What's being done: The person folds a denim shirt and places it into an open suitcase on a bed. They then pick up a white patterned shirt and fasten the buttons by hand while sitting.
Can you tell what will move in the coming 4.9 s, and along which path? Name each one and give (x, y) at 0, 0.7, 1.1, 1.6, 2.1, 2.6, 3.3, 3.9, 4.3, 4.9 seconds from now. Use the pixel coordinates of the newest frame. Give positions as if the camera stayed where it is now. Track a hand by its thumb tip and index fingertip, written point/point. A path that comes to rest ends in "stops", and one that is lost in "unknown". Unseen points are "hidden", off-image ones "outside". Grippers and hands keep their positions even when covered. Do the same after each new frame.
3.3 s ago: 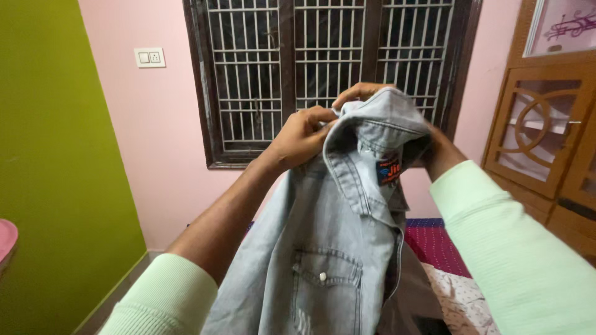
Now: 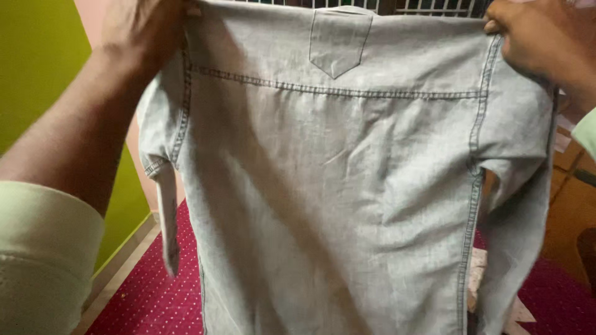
light grey denim shirt: (335, 186) (334, 219) (325, 230) (331, 224) (332, 229) (315, 226) (323, 225) (320, 219) (313, 221) (316, 229)
left hand: (184, 8)/outside (236, 120)/(245, 117) (251, 170)/(251, 165) (266, 164)/(266, 154) (272, 174)/(272, 165) (355, 205)/(361, 192) (386, 194)/(385, 192) (361, 189)/(364, 173) (343, 203)/(346, 190) (348, 211)/(342, 192)
right hand: (502, 27)/(490, 22) (431, 125)/(419, 125) (388, 158)/(380, 156) (382, 167)/(374, 153) (401, 182)/(397, 170) (419, 215)/(417, 208) (437, 188)/(443, 189) (390, 221)/(385, 204) (430, 273)/(418, 252) (413, 312)/(389, 292)

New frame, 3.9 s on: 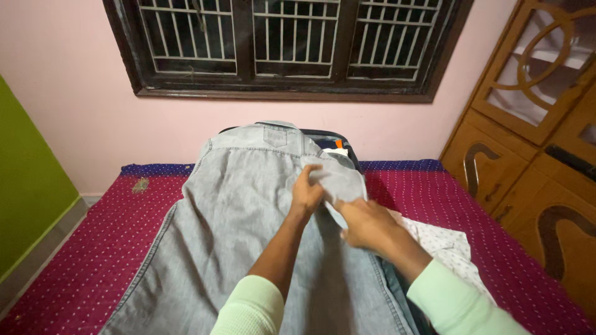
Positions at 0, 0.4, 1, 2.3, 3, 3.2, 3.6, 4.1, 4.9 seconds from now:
light grey denim shirt: (265, 228) (258, 229) (262, 238) (245, 253) (248, 254) (247, 253) (250, 251) (256, 251) (255, 247)
left hand: (317, 188)/(321, 168) (299, 201)/(303, 185) (302, 212)/(297, 190) outside (315, 315)/(317, 311) outside outside outside (299, 333)/(294, 328)
right hand: (345, 235)/(340, 211) (387, 303)/(374, 273) outside/(341, 315) outside outside/(344, 334) outside outside outside outside

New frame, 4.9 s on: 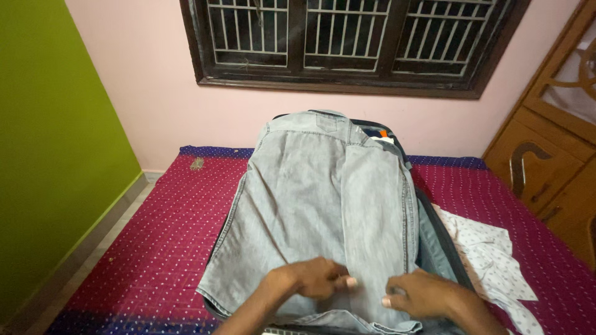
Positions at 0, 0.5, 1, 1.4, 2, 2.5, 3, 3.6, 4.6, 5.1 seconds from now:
light grey denim shirt: (315, 212) (316, 207) (314, 193) (315, 189) (324, 183) (318, 180) (319, 183) (327, 198) (324, 193) (331, 201)
left hand: (353, 282)/(346, 281) (277, 183)/(284, 180) (253, 157)/(258, 149) (255, 147)/(259, 145) (252, 152)/(257, 145) (253, 140)/(251, 125) (265, 146)/(261, 144) (195, 216)/(186, 218) (271, 227)/(269, 221) (298, 214)/(296, 219)
right hand: (384, 301)/(390, 297) (330, 225)/(326, 216) (285, 155)/(283, 153) (265, 125)/(259, 116) (266, 128)/(264, 125) (264, 130)/(260, 126) (273, 129)/(269, 123) (295, 135)/(290, 129) (306, 118)/(308, 118) (323, 144)/(328, 131)

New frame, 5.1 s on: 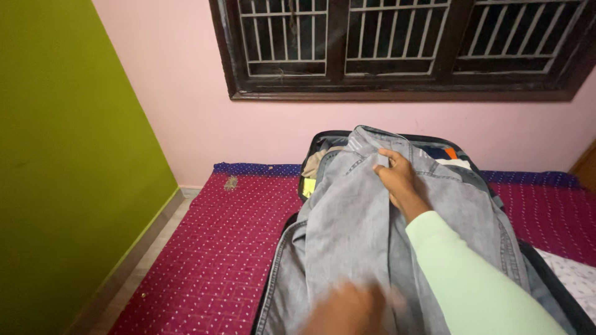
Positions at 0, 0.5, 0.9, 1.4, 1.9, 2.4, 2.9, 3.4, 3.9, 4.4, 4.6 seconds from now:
light grey denim shirt: (391, 247) (393, 239) (391, 235) (385, 239) (381, 248) (386, 282) (395, 285) (405, 289) (392, 286) (386, 289) (386, 288)
left hand: (352, 273)/(349, 276) (327, 192)/(319, 193) (329, 183)/(323, 194) (290, 182)/(288, 173) (279, 205)/(273, 189) (290, 279)/(285, 269) (304, 290)/(286, 268) (297, 292)/(297, 280) (296, 285)/(297, 267) (288, 259)/(294, 240) (289, 253)/(291, 234)
right hand: (373, 168)/(378, 151) (380, 169)/(379, 152) (375, 164)/(376, 148) (345, 178)/(354, 145) (340, 225)/(336, 194) outside outside outside outside outside outside

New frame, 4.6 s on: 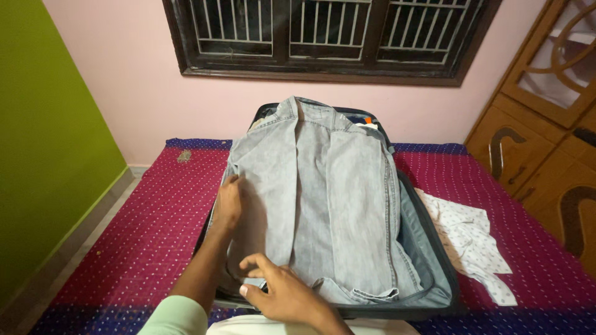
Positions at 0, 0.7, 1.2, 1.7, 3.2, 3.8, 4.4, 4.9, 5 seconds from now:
light grey denim shirt: (312, 200) (311, 200) (315, 203) (312, 204) (314, 198) (318, 197) (340, 194) (356, 198) (358, 197)
left hand: (243, 190)/(245, 177) (229, 200)/(232, 186) (228, 213)/(217, 197) (220, 208)/(218, 202) (242, 161)/(232, 154) (251, 144)/(250, 136) (308, 126)/(304, 117) (359, 137)/(357, 125) (367, 140)/(364, 131)
right hand: (243, 290)/(243, 267) (240, 317)/(246, 279) (235, 316)/(240, 280) (207, 291)/(223, 271) (266, 264)/(259, 243) (268, 281)/(268, 248) (321, 275)/(337, 236) (379, 284)/(392, 242) (384, 286)/(398, 245)

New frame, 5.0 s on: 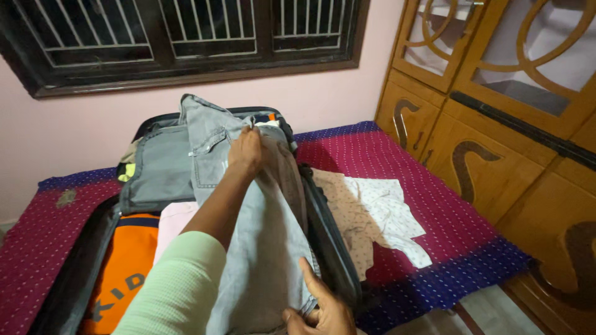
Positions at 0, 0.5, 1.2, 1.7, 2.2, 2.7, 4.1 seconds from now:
light grey denim shirt: (256, 212) (264, 212) (257, 213) (241, 222) (236, 229) (231, 231) (237, 221)
left hand: (260, 143)/(256, 133) (286, 163)/(282, 150) (267, 219)/(266, 200) (248, 320)/(234, 313) (242, 333)/(243, 319) outside (214, 260)/(217, 273)
right hand: (293, 315)/(303, 259) (304, 316)/(319, 271) (309, 292)/(311, 265) (280, 293)/(280, 272) (278, 307)/(272, 299) (277, 331)/(272, 325) (282, 308)/(280, 280)

